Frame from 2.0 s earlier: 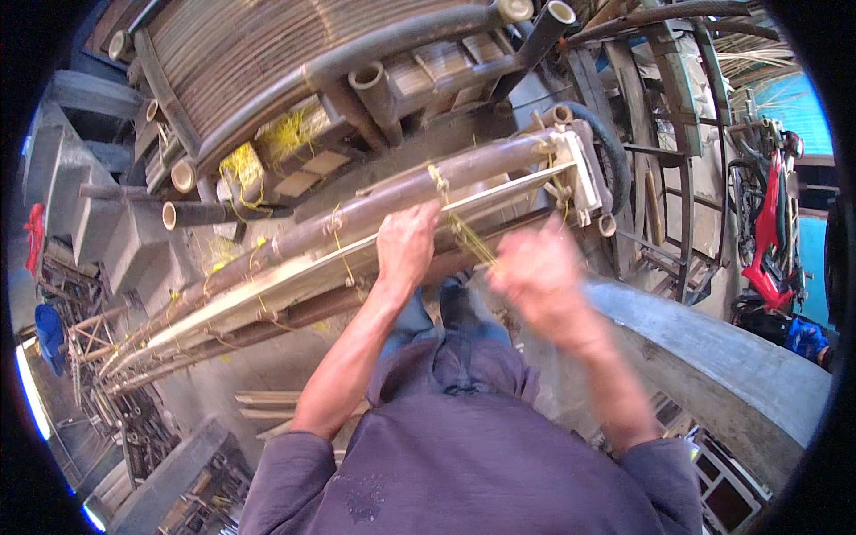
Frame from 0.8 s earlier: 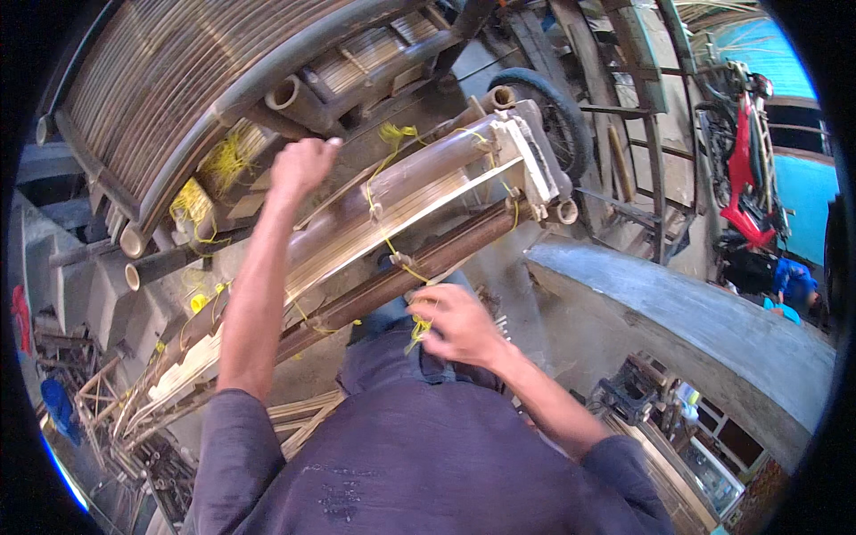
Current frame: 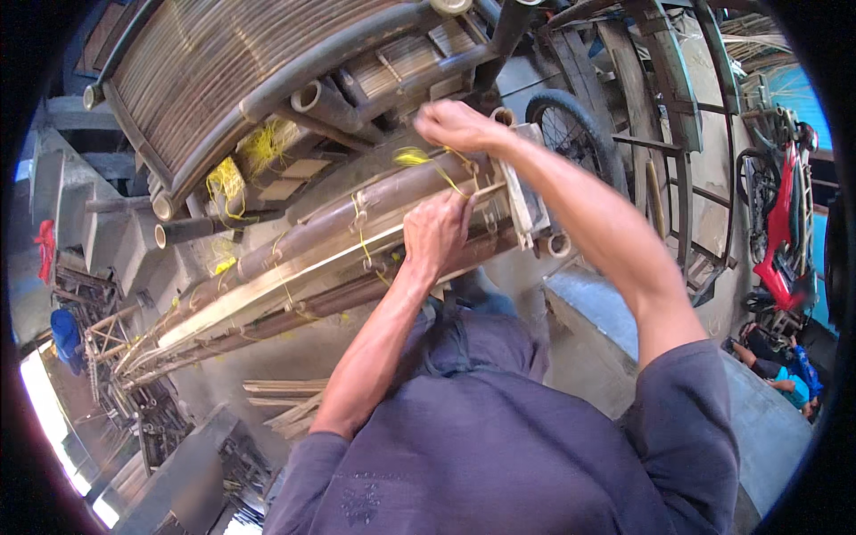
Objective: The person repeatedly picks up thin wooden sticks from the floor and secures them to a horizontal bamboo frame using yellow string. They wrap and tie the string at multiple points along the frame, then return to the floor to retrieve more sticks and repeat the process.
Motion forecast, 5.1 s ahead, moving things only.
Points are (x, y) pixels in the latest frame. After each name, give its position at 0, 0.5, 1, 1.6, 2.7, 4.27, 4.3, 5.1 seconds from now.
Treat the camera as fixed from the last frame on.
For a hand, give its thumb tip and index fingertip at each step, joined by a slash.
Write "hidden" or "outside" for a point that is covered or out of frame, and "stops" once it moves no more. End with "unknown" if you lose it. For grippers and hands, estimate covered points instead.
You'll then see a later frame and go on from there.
yellow string bundle: (412, 158) (474, 101) (415, 154) hidden hidden hidden hidden hidden
yellow string bundle: hidden hidden hidden (314, 334) (304, 370) hidden hidden hidden
yellow string bundle: hidden hidden hidden hidden hidden (277, 349) (277, 349) (201, 295)
yellow string bundle: hidden hidden hidden hidden hidden (215, 285) (215, 285) (240, 377)
left hand: (473, 201)/(464, 200) (449, 106)/(444, 122) (334, 195)/(340, 200) (295, 230)/(300, 228) (275, 273)/(276, 262) (193, 281)/(199, 275) (194, 287)/(200, 280) (243, 321)/(244, 314)
right hand: (417, 122)/(434, 136) (452, 298)/(461, 294) (470, 258)/(468, 259) (452, 238)/(465, 236) (299, 353)/(306, 352) (294, 363)/(294, 356) (293, 364)/(292, 358) (231, 348)/(224, 344)

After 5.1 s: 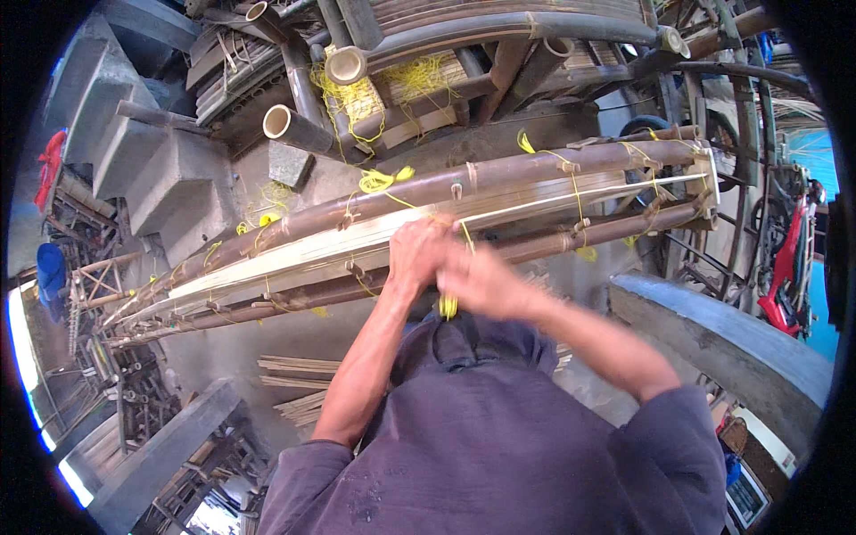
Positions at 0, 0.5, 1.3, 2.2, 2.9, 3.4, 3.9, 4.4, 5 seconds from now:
yellow string bundle: (381, 179) (434, 119) (443, 167) (443, 167) (443, 167) (443, 167) hidden hidden hidden
yellow string bundle: hidden hidden (317, 307) (317, 307) (211, 222) (247, 215) (244, 224) stops
yellow string bundle: hidden hidden hidden hidden hidden (240, 333) (218, 328) stops
yellow string bundle: hidden hidden hidden hidden hidden hidden hidden (160, 260) (206, 210)
left hand: (454, 228)/(448, 222) (436, 138)/(438, 154) (368, 250)/(360, 250) (359, 152)/(364, 164) (279, 271)/(282, 268) (249, 253)/(266, 256) (229, 195)/(235, 192) (223, 280)/(223, 279) (204, 223)/(213, 236)
right hand: (431, 261)/(418, 254) (445, 325)/(420, 307) (370, 160)/(389, 164) (355, 333)/(353, 323) (195, 232)/(213, 214) (262, 328)/(272, 323) (243, 367)/(259, 329) (159, 254)/(158, 245) (224, 336)/(234, 336)

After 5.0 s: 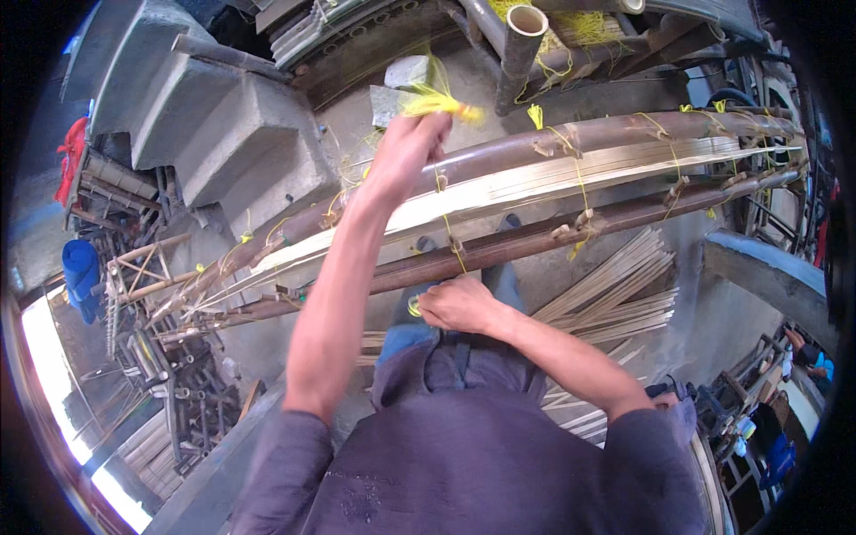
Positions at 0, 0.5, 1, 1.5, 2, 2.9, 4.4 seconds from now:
yellow string bundle: (439, 104) (382, 192) (338, 271) (310, 328) hidden hidden hidden
yellow string bundle: (416, 306) (279, 179) (187, 78) (331, 160) (301, 165) hidden hidden
yellow string bundle: hidden hidden hidden hidden hidden (286, 198) (161, 294)
left hand: (436, 123)/(444, 147) (331, 169)/(333, 162) (359, 234)/(357, 231) (340, 183)/(340, 195) (250, 206)/(270, 207) (225, 273)/(247, 275) (239, 288)/(240, 282)
right hand: (424, 308)/(436, 305) (374, 312)/(378, 297) (325, 147)/(348, 138) (319, 326)/(333, 323) (335, 326)/(341, 311) (268, 191)/(299, 183) (175, 326)/(177, 318)

